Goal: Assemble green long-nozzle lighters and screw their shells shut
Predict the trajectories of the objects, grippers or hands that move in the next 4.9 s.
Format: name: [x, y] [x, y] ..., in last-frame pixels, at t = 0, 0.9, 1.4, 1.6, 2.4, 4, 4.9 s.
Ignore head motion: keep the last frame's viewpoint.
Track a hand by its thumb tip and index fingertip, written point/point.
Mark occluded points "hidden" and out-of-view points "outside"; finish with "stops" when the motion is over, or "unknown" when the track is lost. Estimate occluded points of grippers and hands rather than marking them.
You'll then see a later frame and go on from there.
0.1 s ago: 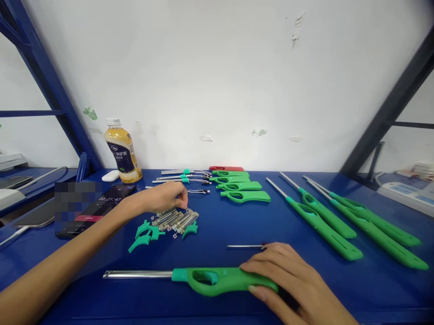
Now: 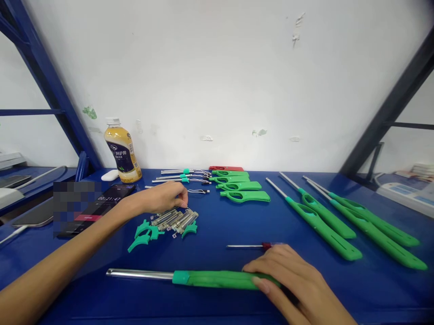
green long-nozzle lighter: [218, 279] [222, 269] [222, 269] [222, 269] [231, 270] [215, 263] [214, 264]
small purple-handled screwdriver: [265, 246] [266, 242] [284, 237] [303, 235] [313, 257] hidden [295, 257]
right hand: [252, 277]/[243, 277] [270, 244]/[264, 239] [291, 236]/[293, 232] [313, 235]/[314, 220] [329, 255]/[332, 235] unknown

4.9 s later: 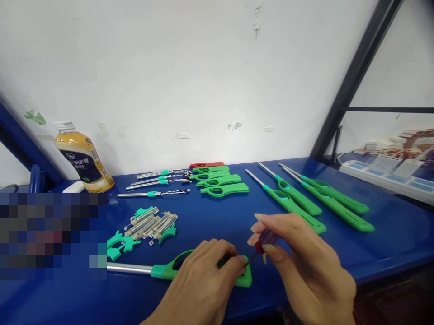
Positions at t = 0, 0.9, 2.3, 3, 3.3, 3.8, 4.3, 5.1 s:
small purple-handled screwdriver: [260, 246] [272, 244] [272, 247] [290, 245] [287, 245] [279, 249] [262, 246] [252, 234]
left hand: [235, 264]/[247, 267] [239, 261]/[244, 266] [223, 266]/[230, 274] [235, 252]/[245, 259] [238, 255]/[247, 255] [243, 254]/[253, 246] [244, 256]/[252, 257] [224, 272]/[232, 258]
right hand: [267, 244]/[258, 221] [279, 242]/[284, 216] [279, 247]/[281, 223] [305, 244]/[326, 227] [299, 244]/[324, 232] [283, 252]/[300, 235] [268, 247]/[273, 227] [249, 234]/[238, 215]

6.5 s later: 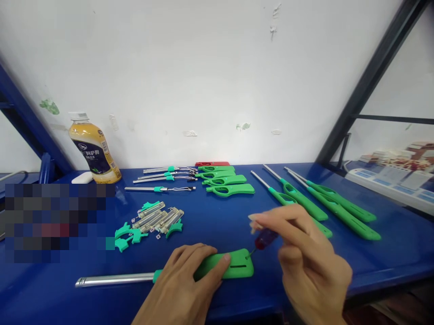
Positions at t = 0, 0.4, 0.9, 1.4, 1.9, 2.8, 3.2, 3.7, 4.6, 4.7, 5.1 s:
green long-nozzle lighter: [205, 268] [203, 268] [205, 268] [204, 268] [204, 269] [203, 269] [204, 269] [202, 268] [213, 270] [234, 254] [342, 203]
small purple-handled screwdriver: [260, 243] [260, 236] [262, 239] [266, 237] [263, 241] [262, 241] [264, 241] [265, 248] [238, 216] stops
right hand: [261, 238]/[252, 217] [262, 231]/[256, 208] [265, 231]/[256, 213] [260, 232]/[261, 219] [266, 231]/[258, 216] [267, 230]/[255, 220] [273, 231]/[254, 230] [272, 236]/[258, 233] [247, 284]/[239, 252] [269, 268]/[261, 243] [352, 207]/[350, 211]

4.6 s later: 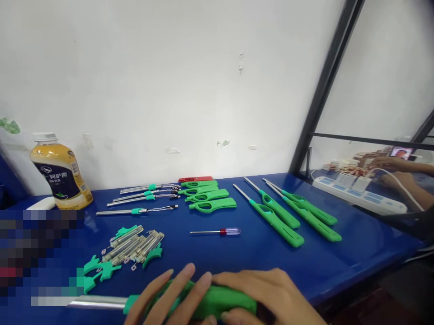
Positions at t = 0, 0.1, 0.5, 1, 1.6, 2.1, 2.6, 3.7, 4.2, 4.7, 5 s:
green long-nozzle lighter: [186, 298] [207, 276] [309, 211] [293, 215] [295, 220] stops
green lighter shell base half: [214, 207] [214, 207] [214, 207] [214, 207] [214, 209] [212, 209] [204, 278] [198, 284] [198, 282] stops
green lighter shell cover half: [215, 204] [215, 204] [215, 204] [215, 204] [216, 206] [214, 206] [207, 269] [234, 223] stops
metal nozzle assembly with wires: [138, 211] [138, 211] [138, 211] [138, 211] [139, 214] [139, 212] [121, 223] [133, 299] [136, 302] [134, 307] [133, 304]
right hand: [226, 307]/[219, 273] [246, 286]/[239, 260] [317, 214]/[318, 217] [295, 208]/[295, 212] [224, 209]/[220, 200] [225, 215]/[220, 205] [223, 276]/[214, 257] [205, 277]/[198, 266] [209, 276]/[203, 281] [211, 280]/[204, 283] [212, 283]/[204, 286]

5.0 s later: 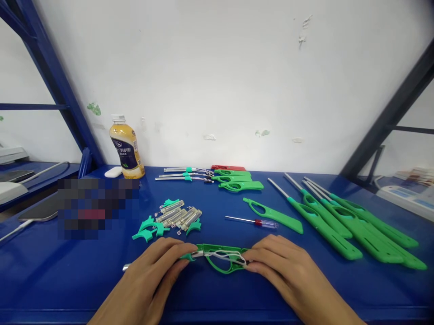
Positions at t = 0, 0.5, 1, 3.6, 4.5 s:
green lighter shell base half: [237, 256] [237, 258] [238, 264] [240, 265] [246, 266]
teal plastic trigger: [188, 257] [189, 260] [190, 260] [189, 258] [232, 264]
left hand: [186, 260]/[199, 247] [189, 263]/[199, 249] [190, 261]/[201, 249] [169, 257]/[177, 250] [213, 257]/[228, 261]
right hand: [249, 263]/[239, 264] [248, 266]/[240, 266] [247, 269]/[240, 270] [247, 266]/[242, 268] [245, 269]/[247, 272]

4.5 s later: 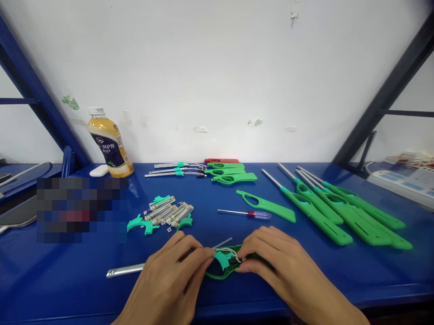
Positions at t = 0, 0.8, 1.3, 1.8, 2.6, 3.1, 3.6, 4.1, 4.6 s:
metal nozzle assembly with wires: [178, 264] [178, 264] [178, 265] [178, 264] [182, 254] [181, 257] stops
left hand: [203, 253]/[219, 256] [203, 253]/[221, 256] [204, 251]/[220, 257] [204, 251]/[218, 257] [191, 249]/[217, 253] [204, 258]/[221, 252] [211, 259]/[219, 263] [210, 261]/[222, 258] [210, 264]/[220, 255]
right hand: [237, 263]/[239, 265] [239, 258]/[241, 263] [237, 262]/[240, 266] [237, 263]/[240, 269] [236, 269]/[235, 268] [239, 266]/[234, 269] [238, 267]/[240, 271] [237, 267]/[237, 271] [233, 271]/[234, 269]

